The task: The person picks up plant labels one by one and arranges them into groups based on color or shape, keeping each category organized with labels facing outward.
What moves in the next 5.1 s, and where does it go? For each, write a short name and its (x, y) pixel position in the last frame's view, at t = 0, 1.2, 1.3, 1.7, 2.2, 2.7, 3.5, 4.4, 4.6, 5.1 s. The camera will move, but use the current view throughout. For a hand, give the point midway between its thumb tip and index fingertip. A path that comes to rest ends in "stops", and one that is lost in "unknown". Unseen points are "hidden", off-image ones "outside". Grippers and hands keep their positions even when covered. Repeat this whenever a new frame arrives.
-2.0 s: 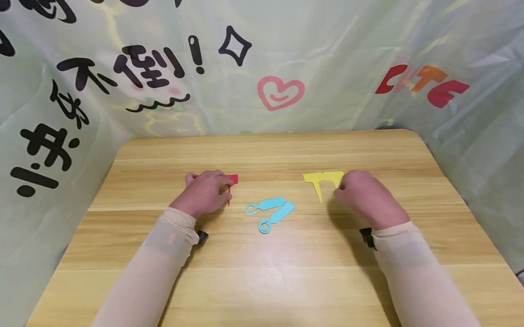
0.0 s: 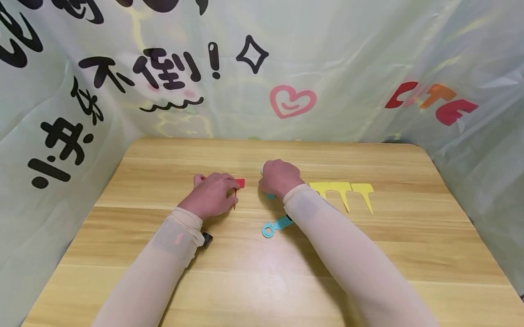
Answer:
blue ring-top plant label: (281, 224) (281, 224) (281, 224) (281, 224) (281, 224) (281, 224) (284, 221) (280, 206) (282, 203) (287, 187)
right hand: (273, 184) (274, 184) (275, 184) (280, 192) (290, 212) (305, 221) (304, 222) (304, 214) (301, 212) (302, 197)

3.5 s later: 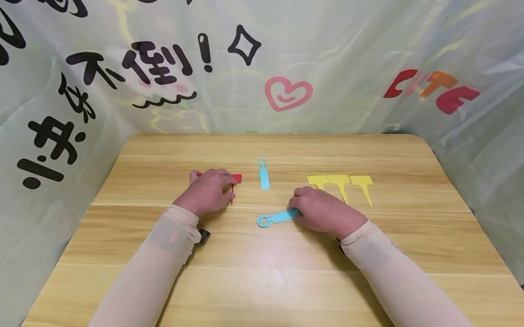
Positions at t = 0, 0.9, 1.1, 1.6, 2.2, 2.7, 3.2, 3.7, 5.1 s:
blue ring-top plant label: (280, 217) (276, 202) (278, 198) (283, 182) (280, 177) stops
blue ring-top plant label: (280, 218) (280, 218) (280, 218) (280, 218) (280, 218) (280, 218) (280, 218) (280, 218) (281, 206)
right hand: (301, 217) (301, 209) (298, 207) (299, 192) (296, 186) (293, 184) (292, 184) (289, 197) (306, 213)

